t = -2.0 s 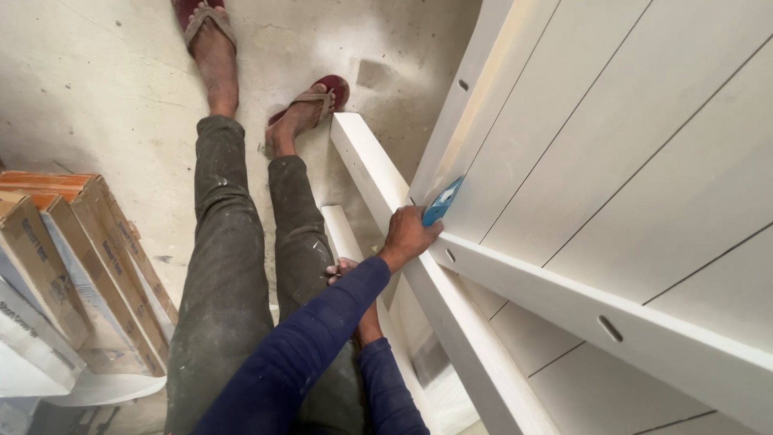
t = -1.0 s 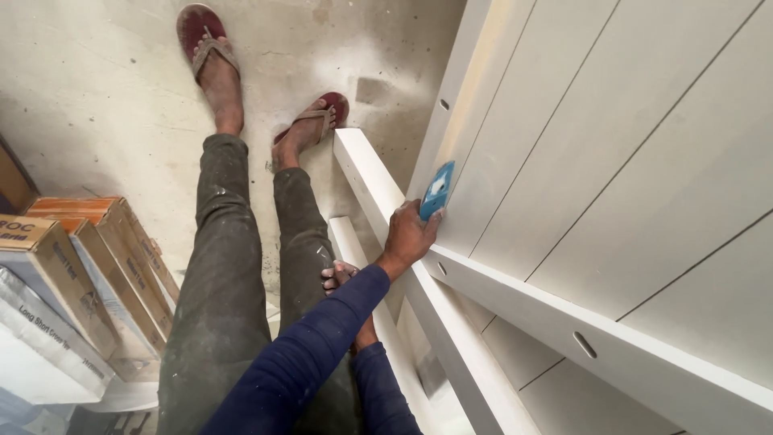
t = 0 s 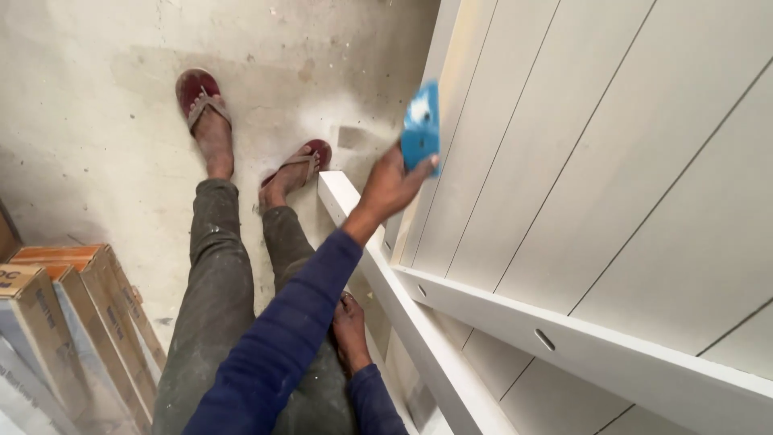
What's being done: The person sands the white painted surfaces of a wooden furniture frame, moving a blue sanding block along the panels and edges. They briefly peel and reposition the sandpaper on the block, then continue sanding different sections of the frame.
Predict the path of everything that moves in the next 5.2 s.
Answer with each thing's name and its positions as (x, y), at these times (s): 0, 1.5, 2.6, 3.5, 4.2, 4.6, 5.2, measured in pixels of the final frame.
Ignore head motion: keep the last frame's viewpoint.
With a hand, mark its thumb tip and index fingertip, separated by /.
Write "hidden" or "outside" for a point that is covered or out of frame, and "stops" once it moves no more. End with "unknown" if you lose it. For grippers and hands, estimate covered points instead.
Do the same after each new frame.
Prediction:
blue sanding block: (422, 128) (465, 203) outside outside outside outside (503, 68)
left hand: (437, 155)/(427, 138) (506, 176)/(481, 171) outside outside outside outside (541, 9)/(521, 26)
right hand: (331, 296)/(327, 289) (358, 298)/(354, 288) (353, 123)/(345, 118) (335, 114)/(328, 109) (348, 113)/(338, 116) (350, 118)/(347, 121) (365, 126)/(354, 130)

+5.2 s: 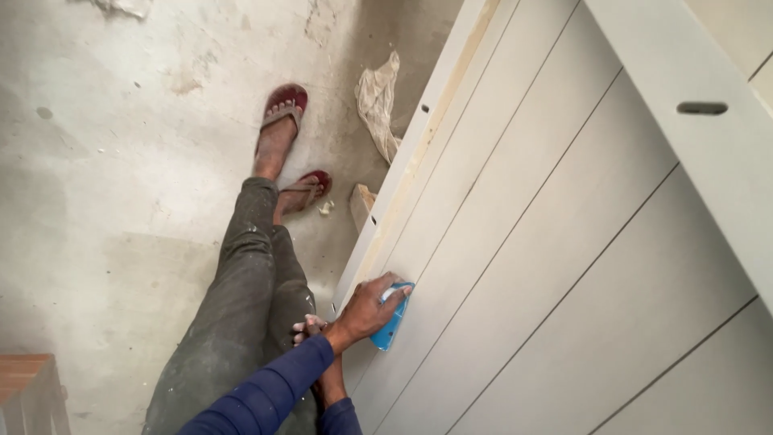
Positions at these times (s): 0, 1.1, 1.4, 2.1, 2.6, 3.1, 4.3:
blue sanding block: (391, 314) (508, 127) (515, 132) (451, 247) (411, 305) (368, 389) (448, 242)
left hand: (410, 286)/(405, 285) (534, 94)/(516, 102) (549, 100)/(536, 102) (469, 223)/(457, 221) (426, 291)/(419, 282) (386, 368)/(381, 358) (465, 223)/(457, 216)
right hand: (311, 319)/(305, 316) (307, 324)/(297, 322) (302, 321)/(298, 312) (299, 335)/(293, 329) (298, 371)/(298, 364) (285, 387)/(281, 383) (279, 392)/(274, 382)

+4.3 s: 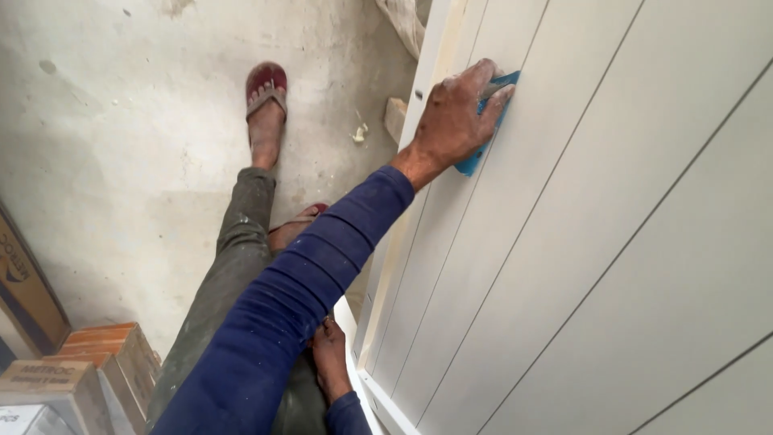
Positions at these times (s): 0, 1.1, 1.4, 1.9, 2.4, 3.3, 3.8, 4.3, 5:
blue sanding block: (487, 121) (417, 262) (469, 176) (503, 119) (496, 73) (420, 296) (425, 280) (422, 306) (402, 244)
left hand: (507, 89)/(496, 84) (425, 253)/(416, 239) (477, 176)/(465, 170) (510, 115)/(505, 111) (503, 76)/(497, 83) (428, 300)/(422, 302) (430, 301)/(423, 306) (426, 326)/(417, 326) (419, 269)/(416, 277)
right hand: (318, 323)/(312, 315) (296, 364)/(294, 357) (294, 358)/(294, 352) (303, 353)/(305, 345) (307, 360)/(310, 352) (311, 357)/(306, 354) (308, 358)/(302, 356) (316, 358)/(309, 356) (320, 362)/(315, 357)

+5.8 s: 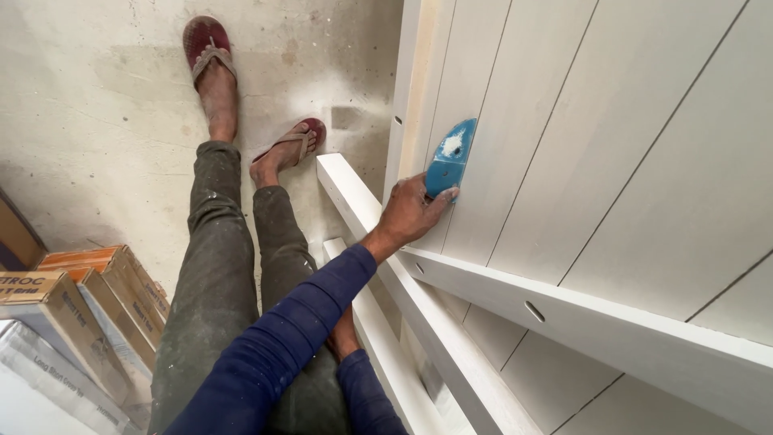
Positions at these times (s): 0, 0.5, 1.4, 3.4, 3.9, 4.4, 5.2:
blue sanding block: (449, 161) (430, 222) (458, 139) hidden hidden hidden outside
left hand: (456, 189)/(444, 197) (439, 245)/(428, 244) (463, 171)/(459, 139) unknown
right hand: (328, 287)/(326, 280) (315, 282)/(310, 280) (314, 271)/(305, 274) unknown

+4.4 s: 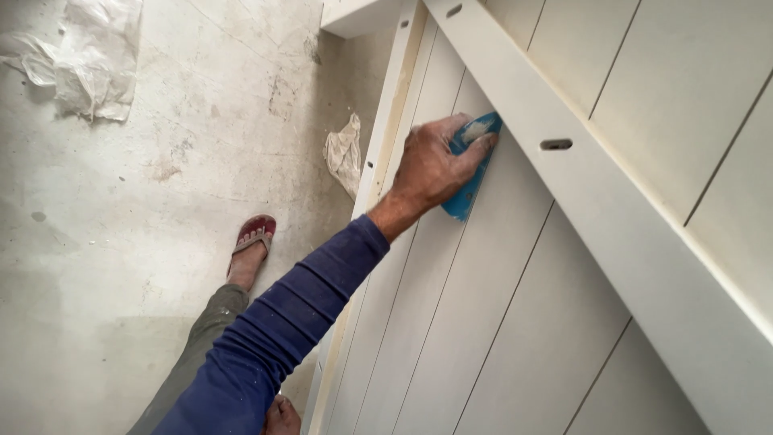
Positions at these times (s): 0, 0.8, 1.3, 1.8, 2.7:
blue sanding block: (471, 163) (453, 232) (422, 377) (442, 328) outside
left hand: (490, 139)/(482, 141) (465, 216)/(453, 228) (431, 373)/(425, 368) (448, 348)/(435, 355) outside
right hand: (274, 410)/(265, 408) (282, 427)/(274, 418) unknown

